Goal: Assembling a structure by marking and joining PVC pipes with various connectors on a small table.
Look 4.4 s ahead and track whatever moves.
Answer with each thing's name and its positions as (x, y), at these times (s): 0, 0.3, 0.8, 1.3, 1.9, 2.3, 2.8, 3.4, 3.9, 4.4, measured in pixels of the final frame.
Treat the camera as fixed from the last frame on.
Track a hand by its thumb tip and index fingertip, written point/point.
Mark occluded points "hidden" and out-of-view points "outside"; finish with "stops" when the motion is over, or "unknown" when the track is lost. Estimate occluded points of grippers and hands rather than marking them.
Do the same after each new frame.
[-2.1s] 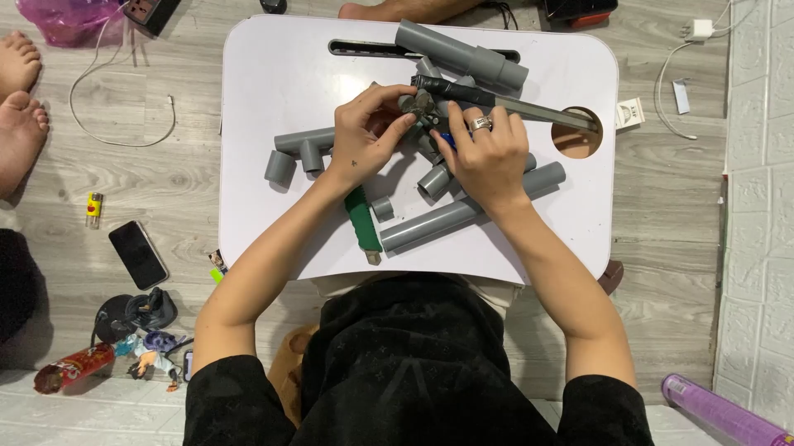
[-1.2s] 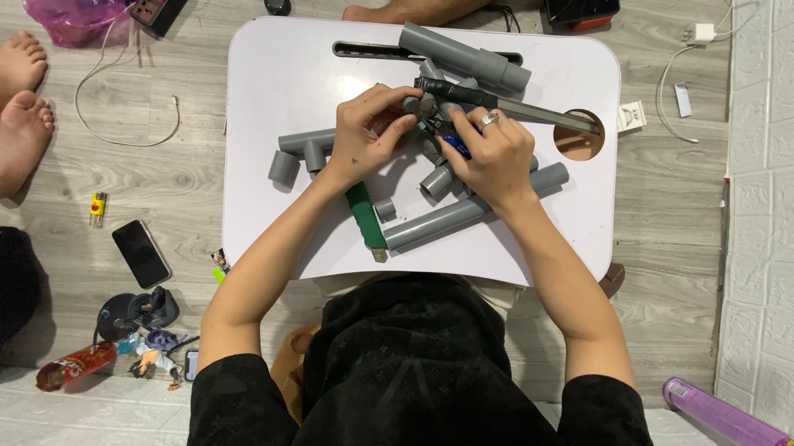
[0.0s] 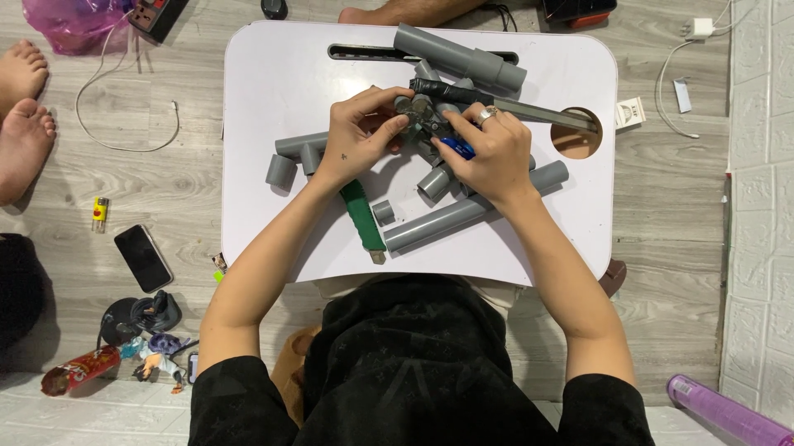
blue-handled cutting pliers: (453, 142) (452, 144) (457, 136) (452, 131) (447, 138) (456, 118) (452, 122) (447, 130) stops
right hand: (437, 139)/(446, 119) (432, 138)/(444, 119) (444, 124)/(455, 94) (432, 122)/(448, 100) (432, 133)/(447, 111) (442, 127)/(435, 98) (438, 127)/(434, 103) (437, 136)/(433, 113) (436, 136)/(437, 115) (439, 131)/(435, 105)

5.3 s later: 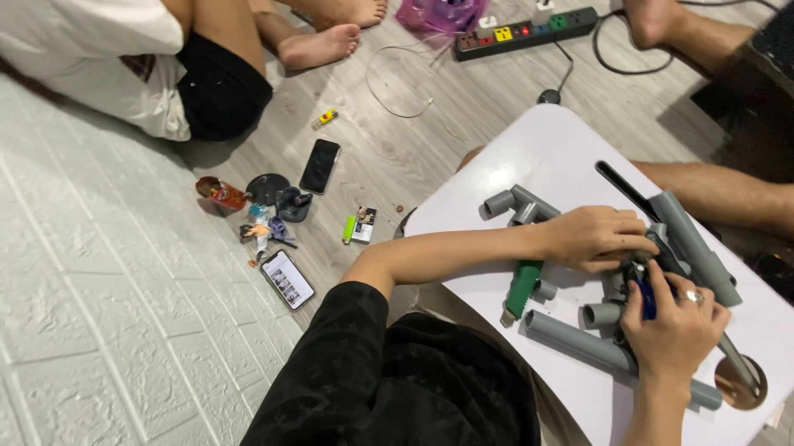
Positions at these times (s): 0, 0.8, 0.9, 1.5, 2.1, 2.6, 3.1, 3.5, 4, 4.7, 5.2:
cluster of short gray PVC tubes: (643, 251) (645, 251) (647, 251) (649, 256) (648, 255) (647, 257) (651, 255) (653, 260) (669, 269) (671, 281) (663, 276)
blue-handled cutting pliers: (646, 294) (651, 297) (654, 298) (660, 301) (661, 300) (658, 302) (654, 297) (660, 301) (682, 316) (669, 314) (655, 311)
left hand: (618, 258)/(651, 250) (614, 258)/(662, 256) (618, 254)/(664, 257) (635, 260)/(669, 259) (629, 260)/(669, 257) (629, 254)/(669, 260) (623, 252)/(663, 247) (641, 258)/(662, 249) (657, 260)/(676, 250) (656, 272)/(685, 277) (648, 270)/(670, 275)
right hand: (640, 285)/(656, 264) (645, 287)/(659, 269) (645, 286)/(659, 267) (652, 286)/(670, 271) (651, 286)/(667, 273) (647, 289)/(664, 272) (645, 287)/(660, 269) (644, 286)/(660, 275) (665, 298)/(683, 284) (660, 301)/(674, 285) (646, 301)/(655, 289)

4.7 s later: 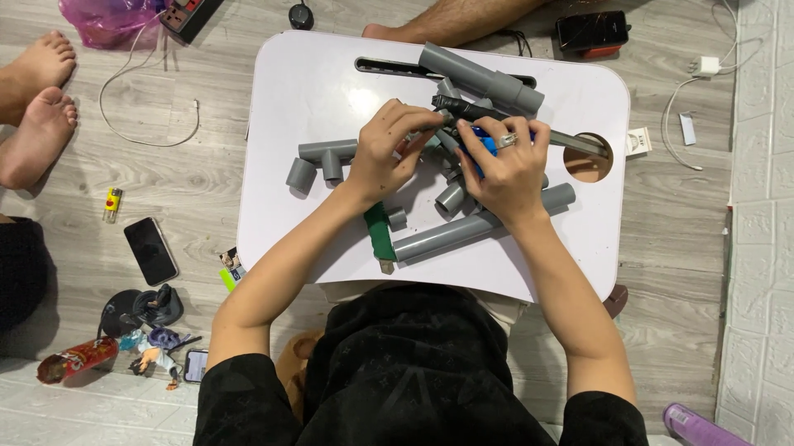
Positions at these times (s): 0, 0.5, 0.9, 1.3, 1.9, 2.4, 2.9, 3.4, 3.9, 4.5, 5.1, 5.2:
blue-handled cutting pliers: (473, 147) (465, 151) (473, 155) (477, 155) (488, 154) (472, 155) (484, 156) (483, 151) (482, 151) (477, 149) (466, 151) (465, 150)
left hand: (431, 125)/(446, 115) (427, 125)/(439, 120) (430, 126)/(442, 121) (429, 126)/(432, 113) (430, 124)/(423, 108) (437, 132)/(431, 99) (440, 134)/(429, 111) (431, 126)/(422, 107) (427, 125)/(421, 97) (433, 125)/(435, 106) (429, 122)/(431, 100) (427, 119)/(431, 100)
right hand: (460, 142)/(456, 120) (454, 148)/(451, 132) (453, 152)/(453, 134) (460, 148)/(456, 130) (465, 145)/(460, 128) (481, 144)/(464, 131) (463, 142)/(466, 118) (464, 136)/(471, 112) (464, 143)/(466, 118) (460, 142)/(460, 119) (456, 145)/(456, 125) (457, 145)/(457, 128)

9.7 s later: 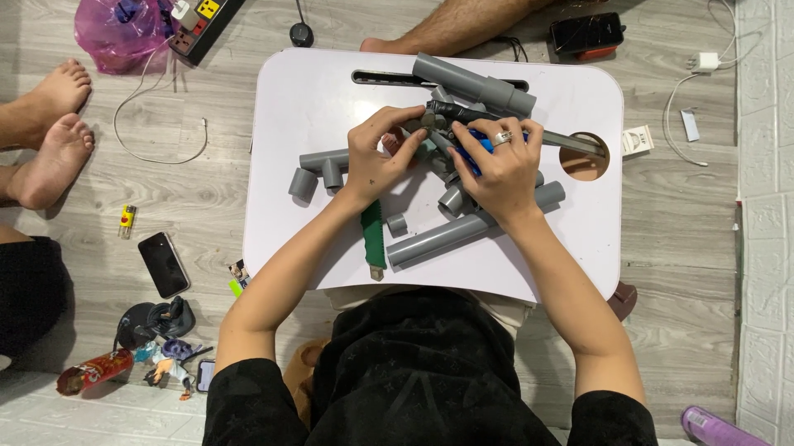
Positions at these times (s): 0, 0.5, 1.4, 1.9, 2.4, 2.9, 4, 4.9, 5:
cluster of short gray PVC tubes: (431, 124) (433, 129) (436, 132) (437, 128) (435, 126) (441, 131) (449, 148) (444, 160) (444, 161)
blue-handled cutting pliers: (468, 149) (463, 148) (465, 159) (469, 158) (472, 155) (481, 157) (475, 162) (476, 167) (477, 168)
left hand: (424, 128)/(424, 105) (428, 134)/(431, 114) (425, 140)/(430, 126) (425, 137)/(427, 125) (428, 131)/(424, 115) (425, 126)/(429, 105) (444, 149)/(450, 145) (435, 149)/(443, 162) (436, 148)/(444, 161)
right hand: (454, 141)/(452, 124) (452, 149)/(451, 130) (449, 153)/(449, 139) (452, 152)/(451, 138) (454, 148)/(455, 131) (455, 143)/(468, 113) (445, 157)/(445, 138) (442, 163)/(447, 150) (443, 162)/(449, 149)

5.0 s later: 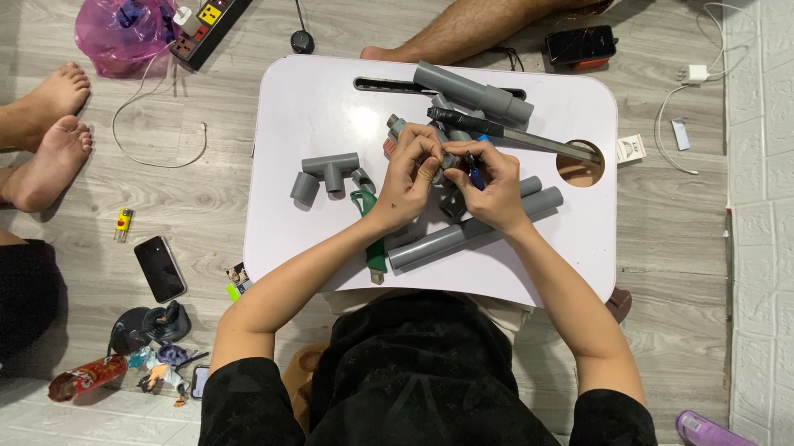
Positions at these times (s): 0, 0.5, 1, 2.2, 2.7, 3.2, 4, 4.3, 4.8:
cluster of short gray PVC tubes: (444, 165) (442, 166) (452, 153) (453, 149) (454, 153) (454, 154) (447, 160) (434, 150) (428, 139)
left hand: (437, 152)/(444, 165) (419, 140)/(431, 156) (419, 134)/(418, 130) (402, 122)/(397, 111) (385, 111)/(379, 98) (373, 115)/(335, 57) (437, 163)/(442, 137) (421, 141)/(422, 121) (432, 155)/(419, 112)
right hand: (443, 166)/(448, 154) (441, 168)/(446, 156) (456, 155)/(463, 141) (461, 153)/(468, 139) (458, 154)/(465, 143) (457, 163)/(464, 142) (451, 163)/(454, 146) (457, 161)/(457, 140) (453, 167)/(453, 138)

